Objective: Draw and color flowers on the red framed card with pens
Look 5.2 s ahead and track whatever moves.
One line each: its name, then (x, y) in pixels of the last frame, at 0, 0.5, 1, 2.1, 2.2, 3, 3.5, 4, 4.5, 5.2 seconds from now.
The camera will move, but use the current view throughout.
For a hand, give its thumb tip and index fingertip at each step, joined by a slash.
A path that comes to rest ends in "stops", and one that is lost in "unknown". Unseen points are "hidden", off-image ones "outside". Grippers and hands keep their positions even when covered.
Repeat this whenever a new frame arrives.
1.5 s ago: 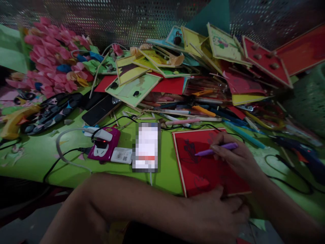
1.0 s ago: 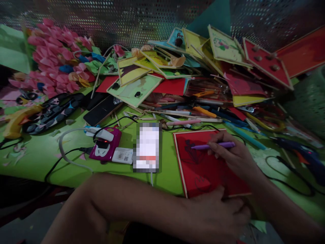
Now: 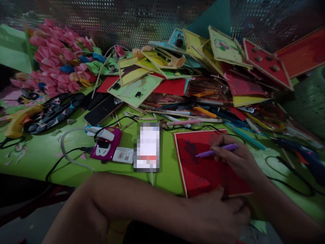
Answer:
purple pen: (217, 150) (217, 150) (218, 150) (231, 148) (229, 147) (228, 170) (226, 169) (226, 167) stops
right hand: (210, 145)/(215, 151) (211, 146)/(216, 152) (212, 146)/(217, 151) (226, 146)/(225, 146) (225, 147)/(225, 143) (222, 166)/(227, 170) (221, 167)/(225, 171) (220, 164)/(224, 168) stops

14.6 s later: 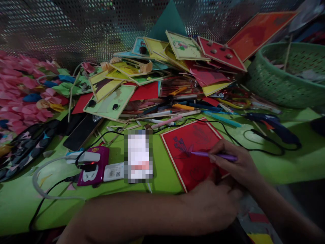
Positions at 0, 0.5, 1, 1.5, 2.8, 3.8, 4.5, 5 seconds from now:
purple pen: (214, 155) (216, 152) (213, 143) (211, 152) (205, 151) (205, 151) (203, 150) (203, 150)
left hand: (231, 204)/(233, 199) (232, 204)/(237, 198) (233, 205)/(237, 199) (235, 204)/(240, 195) stops
right hand: (210, 154)/(213, 157) (211, 151)/(215, 153) (204, 145)/(206, 141) (203, 152)/(209, 154) (200, 151)/(203, 153) (199, 151)/(202, 153) (198, 150)/(199, 151) (197, 150)/(199, 150)

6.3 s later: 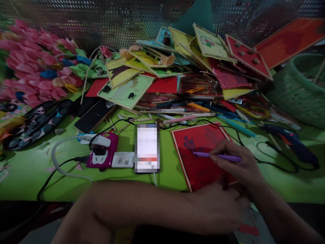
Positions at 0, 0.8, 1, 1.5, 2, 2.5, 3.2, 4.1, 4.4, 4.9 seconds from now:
purple pen: (217, 156) (211, 152) (211, 153) (213, 154) (213, 155) (215, 155) (217, 157) stops
right hand: (210, 156)/(213, 159) (204, 152)/(206, 152) (206, 153)/(206, 154) (207, 155)/(209, 156) (207, 155)/(209, 156) (209, 154)/(211, 157) (209, 156)/(212, 159) (213, 157)/(218, 163) stops

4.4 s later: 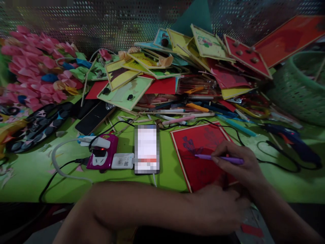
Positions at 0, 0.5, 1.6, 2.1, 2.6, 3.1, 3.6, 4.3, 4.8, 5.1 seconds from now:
purple pen: (219, 159) (219, 159) (219, 159) (218, 158) (217, 158) (221, 160) (220, 160) (216, 160) (213, 160) (211, 161)
right hand: (213, 157)/(216, 162) (213, 157)/(217, 162) (214, 156)/(216, 161) (211, 156)/(213, 160) (211, 156)/(213, 159) (213, 157)/(219, 163) (213, 158)/(217, 164) (208, 158)/(212, 163) (206, 159)/(208, 162) (204, 160)/(206, 162)

